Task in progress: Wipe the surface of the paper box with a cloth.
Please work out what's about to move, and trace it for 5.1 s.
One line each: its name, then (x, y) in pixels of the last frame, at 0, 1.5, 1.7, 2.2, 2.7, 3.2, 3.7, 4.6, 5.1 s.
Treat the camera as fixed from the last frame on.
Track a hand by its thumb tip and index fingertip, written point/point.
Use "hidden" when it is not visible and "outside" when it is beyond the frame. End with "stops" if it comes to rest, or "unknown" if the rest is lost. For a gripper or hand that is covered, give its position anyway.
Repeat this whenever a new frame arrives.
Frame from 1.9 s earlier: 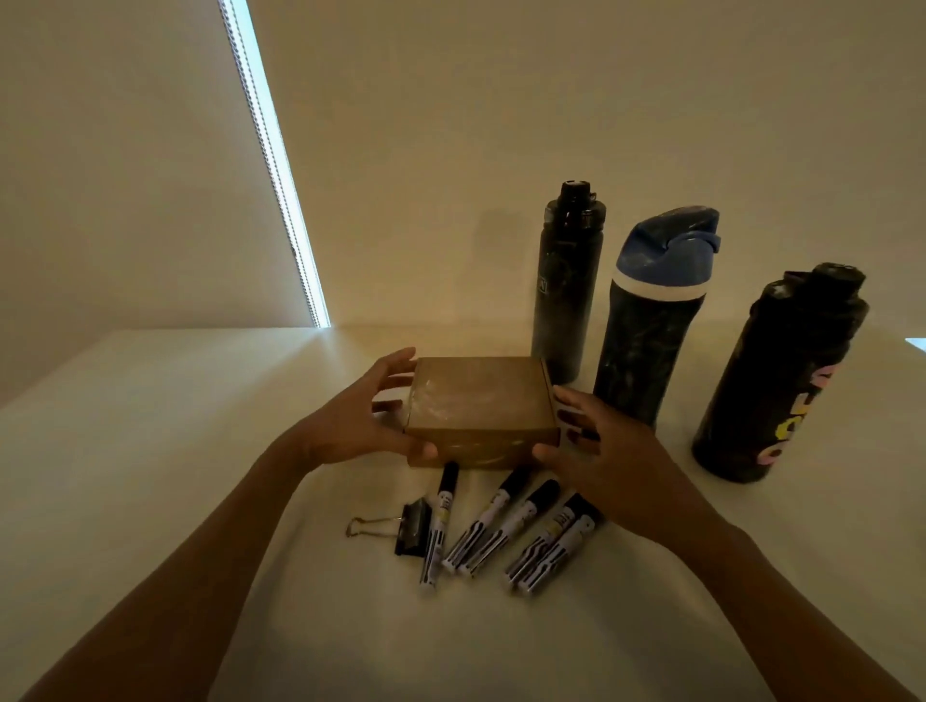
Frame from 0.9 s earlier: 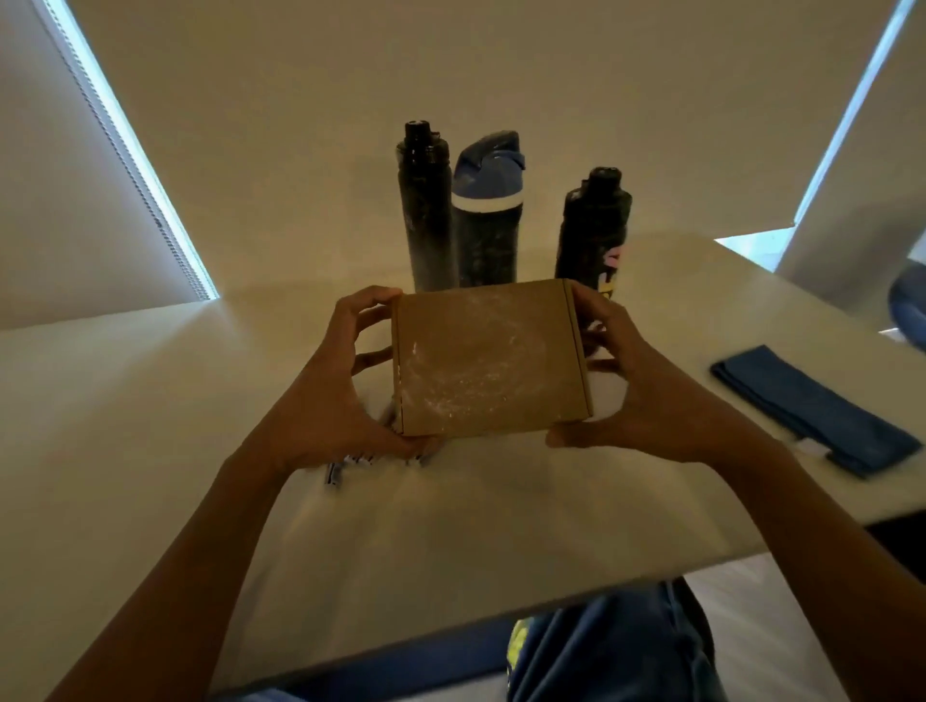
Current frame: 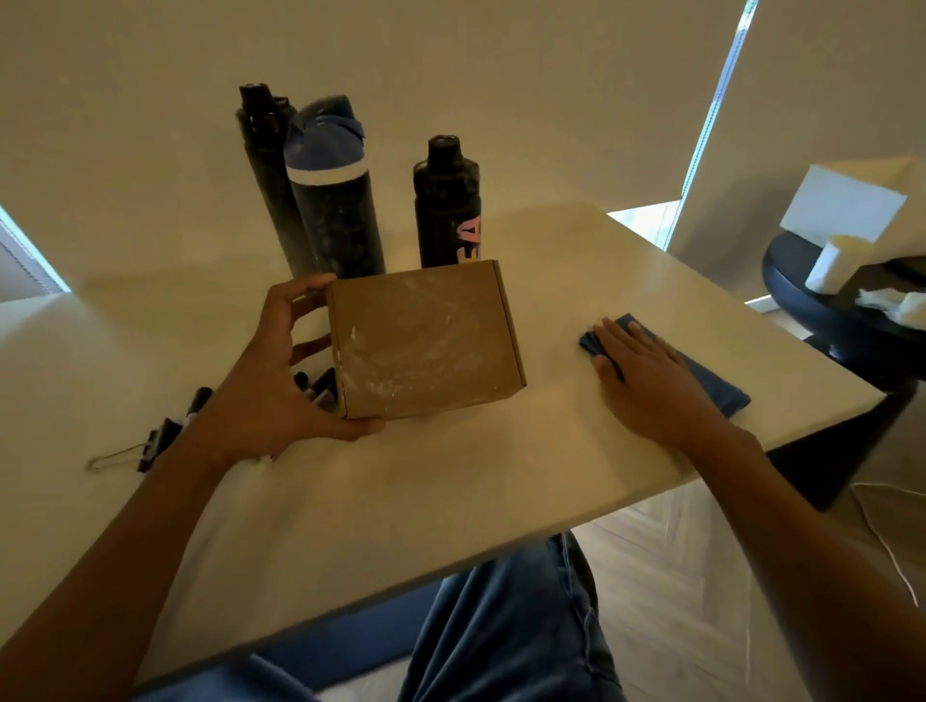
brown cardboard box: (425, 340) (72, 261) (85, 251) (124, 281) (118, 283) stops
blue cloth: (680, 372) (333, 407) (305, 367) (312, 386) (309, 389) (305, 395) (314, 396) (299, 392) (286, 386)
left hand: (377, 432)/(338, 281) (88, 375)/outside (104, 356)/outside (138, 382)/outside (134, 383)/outside stops
right hand: (599, 356)/(601, 322) (274, 284)/(272, 277) (269, 269)/(269, 268) (293, 325)/(284, 316) (295, 341)/(296, 332) (301, 335)/(304, 336) (314, 337)/(315, 346) (268, 345)/(277, 327) (255, 314)/(275, 310)

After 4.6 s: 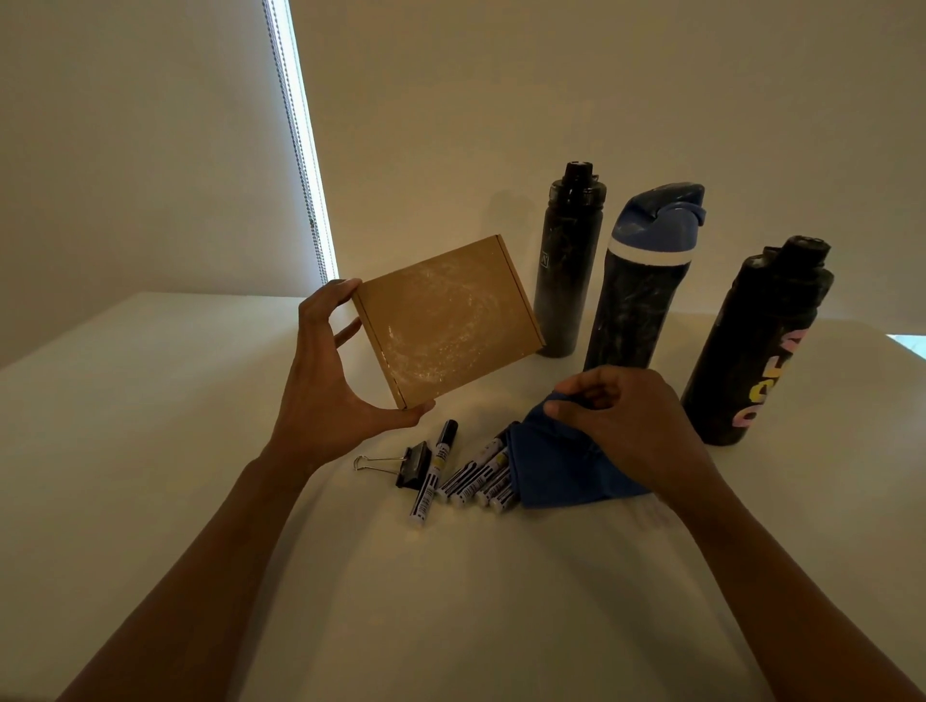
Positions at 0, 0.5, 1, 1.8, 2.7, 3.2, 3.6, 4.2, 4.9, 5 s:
brown cardboard box: (449, 321) (448, 321) (445, 321) (445, 322) (444, 321) (444, 309) (441, 300) (461, 323) (452, 334) (448, 325)
blue cloth: (563, 460) (561, 453) (562, 451) (558, 451) (587, 384) (555, 422) (547, 414) stops
left hand: (428, 406)/(357, 292) (429, 404)/(357, 291) (426, 403)/(353, 290) (427, 404)/(354, 291) (427, 406)/(353, 290) (431, 401)/(347, 283) (425, 396)/(340, 276) (347, 297)/(376, 295) (365, 323)/(389, 346) (360, 319)/(382, 337)
right hand: (550, 404)/(559, 389) (557, 374)/(571, 375) (565, 370)/(569, 371) (557, 378)/(556, 380) (635, 300)/(629, 289) (551, 369)/(557, 358) (543, 369)/(542, 327) (550, 354)/(572, 310) (559, 364)/(561, 326) (554, 362)/(552, 329)

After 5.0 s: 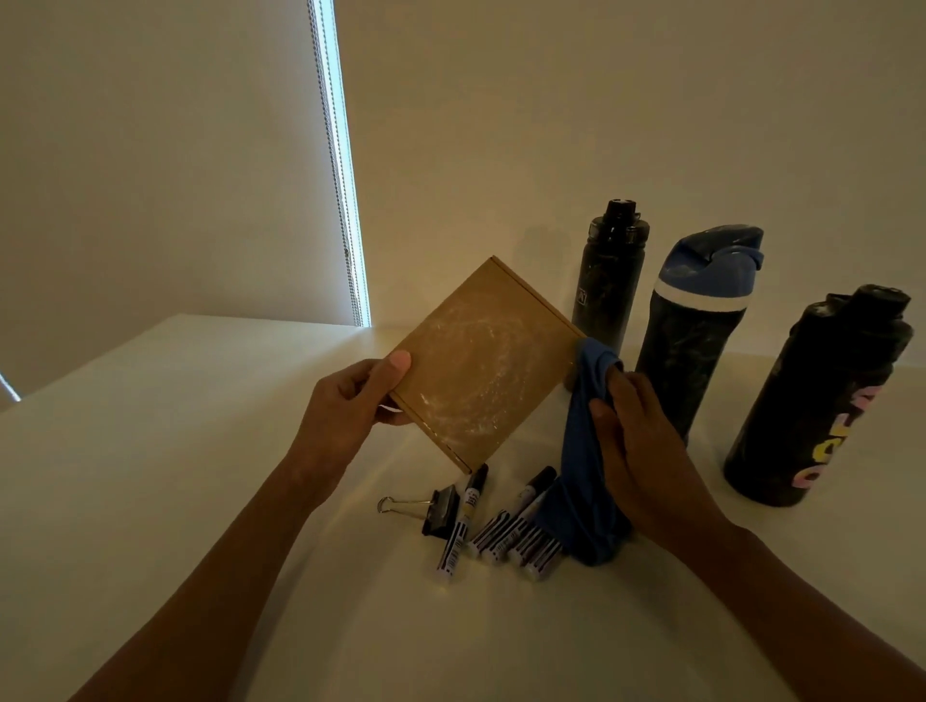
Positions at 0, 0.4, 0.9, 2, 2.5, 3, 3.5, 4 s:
brown cardboard box: (485, 363) (474, 346) (498, 330) (494, 342) (496, 332) (505, 336) (497, 300) (493, 289)
blue cloth: (583, 460) (580, 457) (573, 450) (578, 462) (514, 437) (504, 449) (527, 429) (566, 463)
left hand: (395, 355)/(415, 373) (379, 331)/(395, 340) (402, 310)/(417, 328) (396, 327)/(416, 343) (398, 327)/(418, 343) (409, 331)/(425, 346) (412, 329)/(424, 337) (452, 358)/(446, 348)
right hand: (596, 408)/(593, 371) (566, 423)/(583, 377) (568, 459)/(573, 399) (579, 447)/(585, 375) (531, 530)/(513, 435) (505, 507)/(499, 453) (536, 464)/(515, 428) (566, 428)/(551, 385)

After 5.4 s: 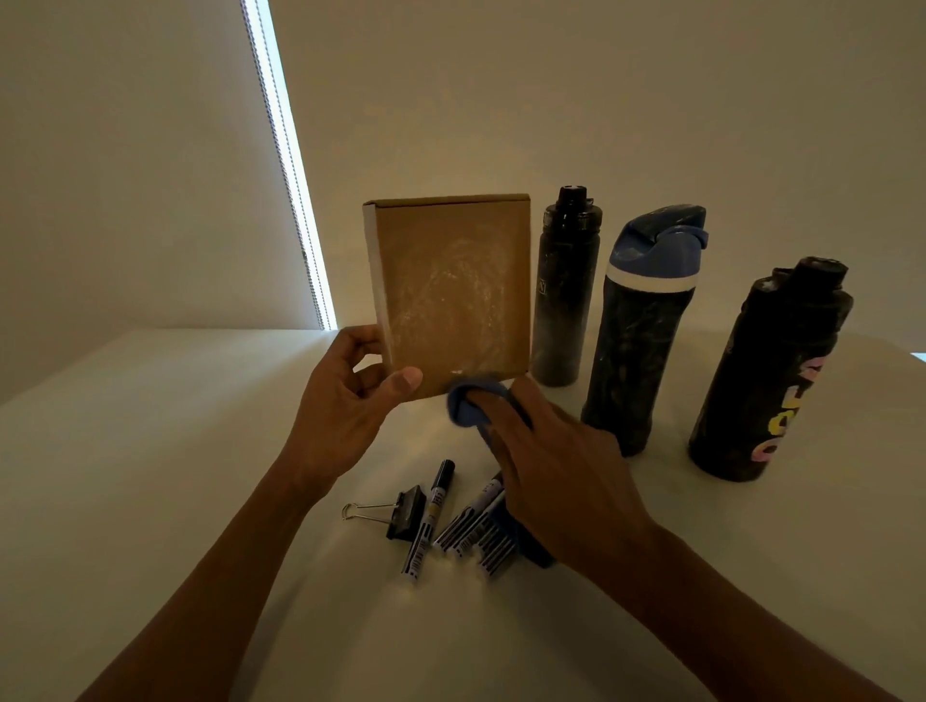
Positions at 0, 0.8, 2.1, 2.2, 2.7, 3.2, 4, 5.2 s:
brown cardboard box: (451, 294) (470, 313) (457, 352) (458, 354) (472, 336) (472, 355) (473, 366) (485, 355)
blue cloth: (488, 412) (496, 424) (547, 459) (561, 459) (456, 443) (560, 459) (547, 463) (472, 417)
left hand: (416, 366)/(397, 335) (372, 331)/(394, 339) (344, 319)/(380, 333) (346, 321)/(380, 333) (361, 325)/(387, 333) (362, 325)/(393, 333) (364, 326)/(395, 338) (374, 328)/(398, 334)
right hand: (501, 440)/(477, 392) (488, 455)/(491, 419) (541, 408)/(545, 364) (561, 397)/(569, 364) (447, 472)/(447, 446) (568, 386)/(577, 356) (547, 398)/(554, 363) (469, 447)/(462, 422)

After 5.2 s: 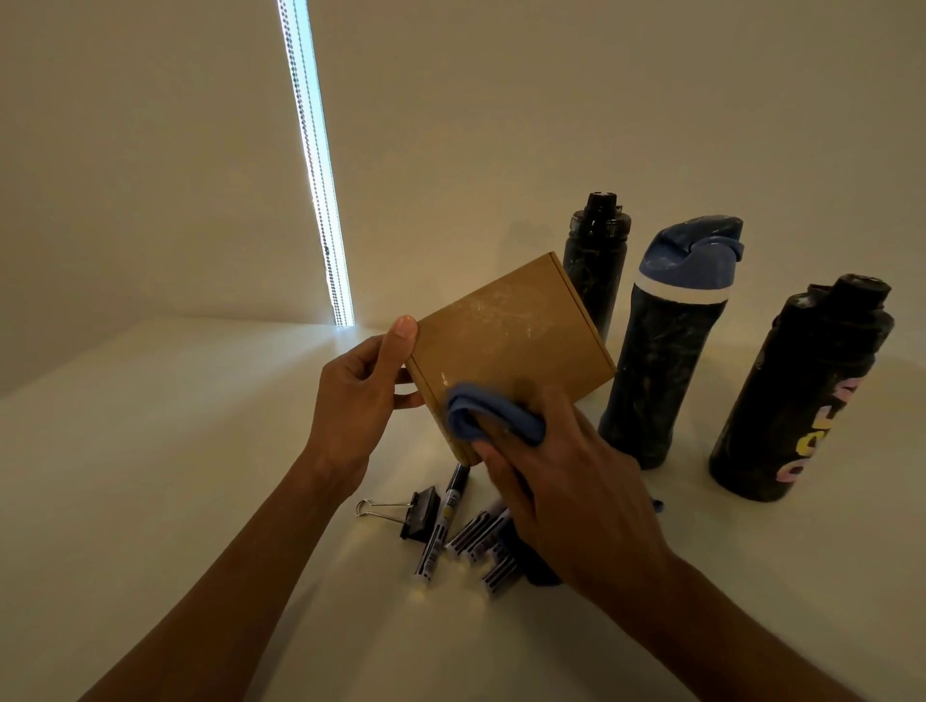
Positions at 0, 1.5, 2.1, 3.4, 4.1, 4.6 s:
brown cardboard box: (508, 358) (525, 371) (504, 373) (522, 392) (522, 391) (529, 398)
blue cloth: (493, 420) (495, 413) (557, 458) (508, 401) (560, 425) (498, 387)
left hand: (399, 326)/(420, 333) (413, 339)/(435, 355) (391, 327)/(423, 339) (420, 348)/(436, 340) (427, 355)/(439, 337) (427, 358)/(442, 342)
right hand: (489, 450)/(482, 425) (493, 450)/(488, 405) (549, 407)/(559, 368) (499, 443)/(501, 396) (535, 403)/(563, 354) (478, 435)/(491, 385)

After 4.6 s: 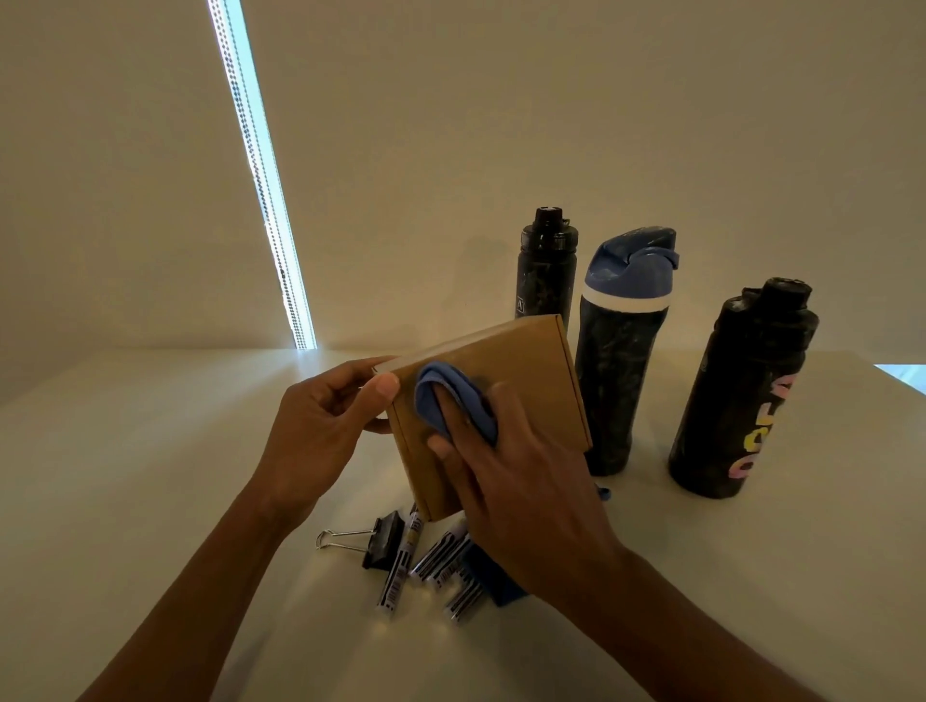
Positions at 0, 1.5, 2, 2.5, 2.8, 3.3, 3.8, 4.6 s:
brown cardboard box: (486, 415) (428, 394) (397, 380) (419, 355) (453, 354) (449, 336) (437, 314) (450, 341)
blue cloth: (454, 407) (539, 489) (528, 503) (539, 499) (478, 447) (478, 444) (524, 495) (551, 472)
left hand: (381, 382)/(398, 364) (319, 344)/(353, 366) (284, 334)/(323, 356) (301, 337)/(335, 341) (344, 350)/(366, 348) (340, 344)/(359, 344) (372, 364)/(388, 361) (421, 423)/(441, 396)
right hand: (435, 457)/(449, 404) (534, 412)/(540, 378) (521, 438)/(531, 419) (529, 424)/(532, 386) (468, 481)/(463, 445) (477, 473)/(465, 429) (497, 439)/(522, 380) (536, 422)/(571, 363)

